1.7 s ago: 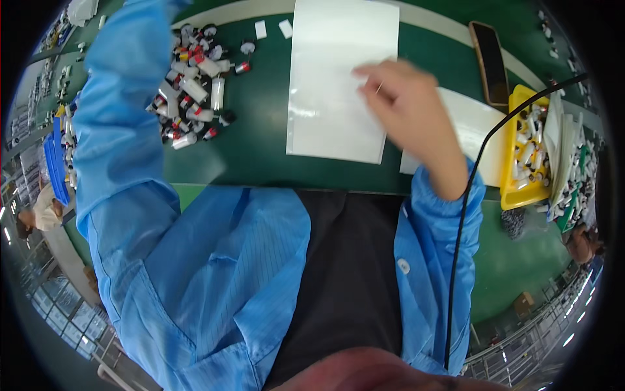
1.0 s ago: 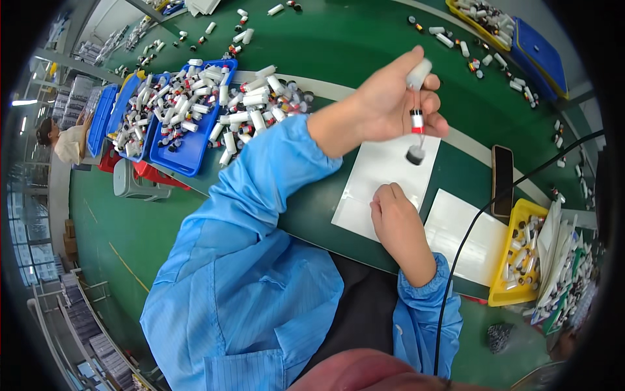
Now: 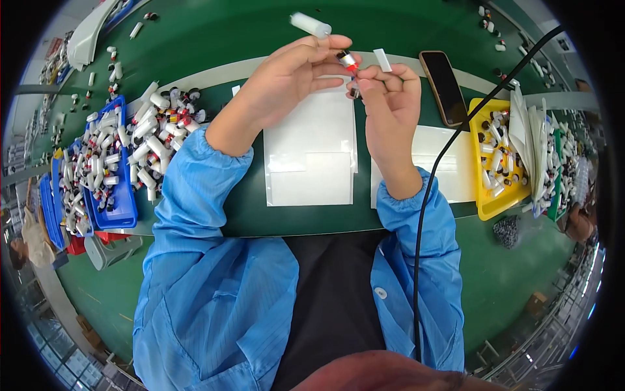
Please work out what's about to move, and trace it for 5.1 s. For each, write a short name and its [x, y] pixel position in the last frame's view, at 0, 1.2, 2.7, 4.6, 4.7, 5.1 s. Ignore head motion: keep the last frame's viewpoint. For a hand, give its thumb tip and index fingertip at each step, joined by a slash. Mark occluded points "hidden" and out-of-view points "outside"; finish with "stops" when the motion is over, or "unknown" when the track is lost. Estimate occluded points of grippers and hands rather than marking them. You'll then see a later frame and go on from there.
white cylinder with wired battery and cap: [311, 24] [305, 48] [314, 28] hidden hidden hidden
left hand: [319, 42]/[347, 43] [344, 64]/[351, 43] [298, 12]/outside [292, 38]/[314, 51] [294, 39]/[316, 52] [300, 36]/[331, 44]
right hand: [363, 82]/[386, 63] [361, 82]/[378, 66] [365, 76]/[357, 63] [321, 168]/[321, 156] [321, 169]/[321, 156] [322, 150]/[331, 120]

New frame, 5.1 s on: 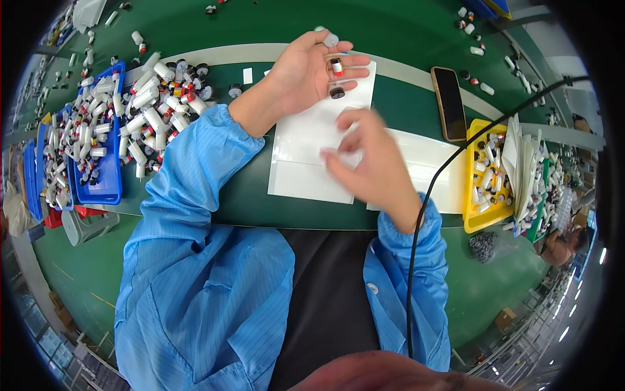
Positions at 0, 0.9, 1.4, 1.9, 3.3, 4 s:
white cylinder with wired battery and cap: [328, 38] [339, 34] [335, 54] [337, 64] [205, 31] hidden
small white adhesive pad: hidden [384, 64] [366, 75] [363, 76] hidden hidden
left hand: [326, 32]/[353, 46] [356, 61]/[367, 40] [357, 66]/[373, 54] [355, 80]/[374, 65] outside outside
right hand: [330, 148]/[344, 120] [364, 82]/[387, 68] [378, 79]/[377, 73] [373, 78]/[372, 73] [341, 155]/[342, 145] [338, 172]/[340, 161]

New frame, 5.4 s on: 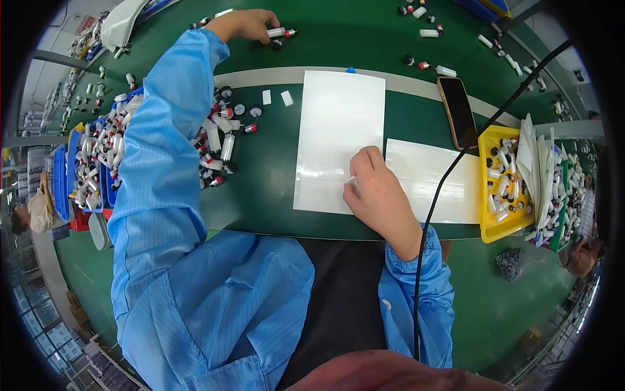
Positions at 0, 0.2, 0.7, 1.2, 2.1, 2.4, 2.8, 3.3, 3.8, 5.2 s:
white cylinder with wired battery and cap: [275, 32] [277, 13] [335, 54] [371, 46] [360, 56] [363, 61] [357, 64] [325, 41] hidden hidden
white cylinder with wired battery and cap: hidden hidden hidden hidden hidden hidden hidden hidden outside [358, 57]
small white adhesive pad: [351, 181] [354, 136] [381, 66] [406, 61] [381, 92] [374, 90] [374, 91] hidden hidden hidden
left hand: [272, 40]/[276, 27] [273, 14]/[272, 12] [325, 35]/[369, 51] [369, 77]/[384, 56] [371, 80]/[384, 68] [369, 92]/[383, 74] [368, 90]/[381, 77] [286, 48]/[293, 30] outside [370, 96]/[379, 72]
right hand: [353, 185]/[356, 168] [356, 169]/[363, 144] [349, 109]/[386, 75] [376, 96]/[405, 71] [396, 95]/[392, 87] [388, 93]/[383, 87] [384, 92]/[385, 84] [358, 160]/[357, 146] [362, 183]/[361, 169] [369, 104]/[403, 80]

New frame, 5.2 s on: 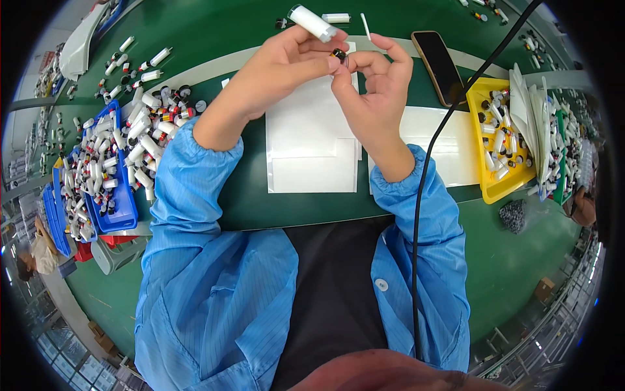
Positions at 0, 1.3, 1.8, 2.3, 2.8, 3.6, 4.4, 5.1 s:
white cylinder with wired battery and cap: [312, 22] [307, 34] [291, 51] [134, 65] stops
white cylinder with wired battery and cap: [336, 18] [336, 18] [336, 18] [336, 18] outside [329, 74] [274, 36] [284, 29]
small white adhesive pad: [365, 26] [337, 60] [345, 67] hidden hidden hidden hidden hidden
small white adhesive pad: hidden hidden hidden hidden hidden hidden [332, 39] [358, 43]
left hand: [333, 62]/[341, 34] [327, 58]/[340, 42] [333, 68]/[347, 40] [194, 29]/[193, 11] [284, 9]/[282, 11] [331, 65]/[345, 79] [266, 26]/[296, 26] [320, 64]/[328, 40]
right hand: [335, 72]/[369, 39] [349, 62]/[348, 55] [351, 58]/[341, 49] [346, 158]/[343, 140] [344, 159]/[348, 148] [356, 156]/[353, 148] [319, 90]/[333, 55] [338, 80]/[364, 56]

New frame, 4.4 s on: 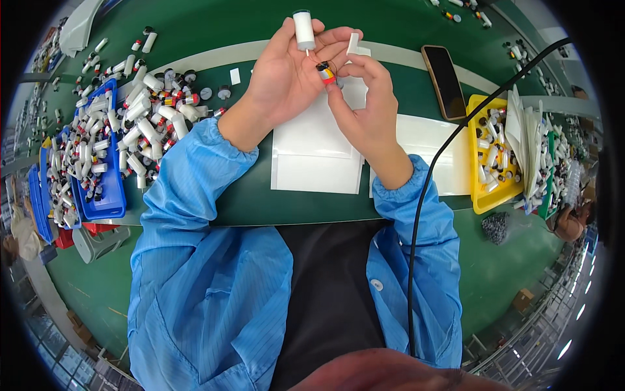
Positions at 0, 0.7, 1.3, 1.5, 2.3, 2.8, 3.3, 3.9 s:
white cylinder with wired battery and cap: [304, 30] [306, 25] [328, 40] [331, 45] [190, 24] hidden hidden hidden
white cylinder with wired battery and cap: hidden hidden hidden hidden hidden outside outside [330, 23]
small white adhesive pad: [353, 43] [379, 50] [346, 75] [348, 74] hidden hidden hidden hidden
small white adhesive pad: hidden hidden hidden hidden hidden hidden [357, 172] [365, 60]
left hand: [289, 20]/[322, 24] [337, 65]/[346, 43] [340, 81]/[356, 56] [342, 82]/[357, 59] [173, 23]/[177, 3] outside outside/[313, 4] [328, 27]/[357, 43]
right hand: [332, 90]/[352, 58] [354, 83]/[383, 64] [358, 74]/[360, 70] [357, 74]/[360, 70] [367, 156]/[363, 138] [356, 165]/[355, 149] [359, 169]/[365, 157] [348, 83]/[371, 70]

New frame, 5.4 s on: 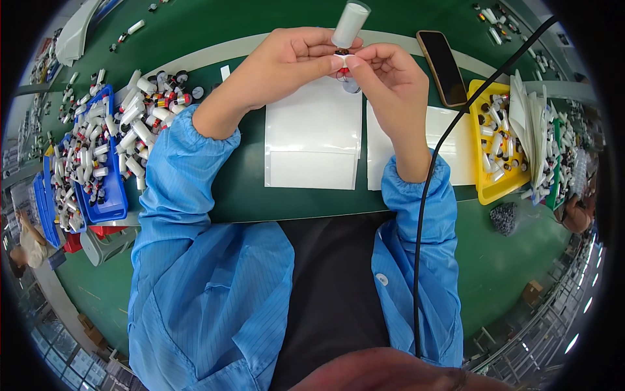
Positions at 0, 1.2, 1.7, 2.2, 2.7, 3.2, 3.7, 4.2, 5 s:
white cylinder with wired battery and cap: hidden outside outside [287, 37] [296, 3] [301, 1] [306, 43] [302, 49] [304, 42]
small white adhesive pad: hidden hidden hidden [340, 19] [370, 20] [363, 23] [362, 23] [357, 17] [355, 28]
left hand: [342, 64]/[358, 42] outside outside [304, 57]/[316, 13] [332, 35]/[347, 21] [328, 40]/[335, 16] [330, 43]/[340, 27] stops
right hand: [350, 62]/[356, 52] [291, 172]/[283, 165] [298, 174]/[296, 168] [315, 77]/[340, 35] [352, 51]/[371, 29] [348, 53]/[369, 30] [352, 50]/[375, 25] [339, 60]/[359, 29] [342, 61]/[364, 37]

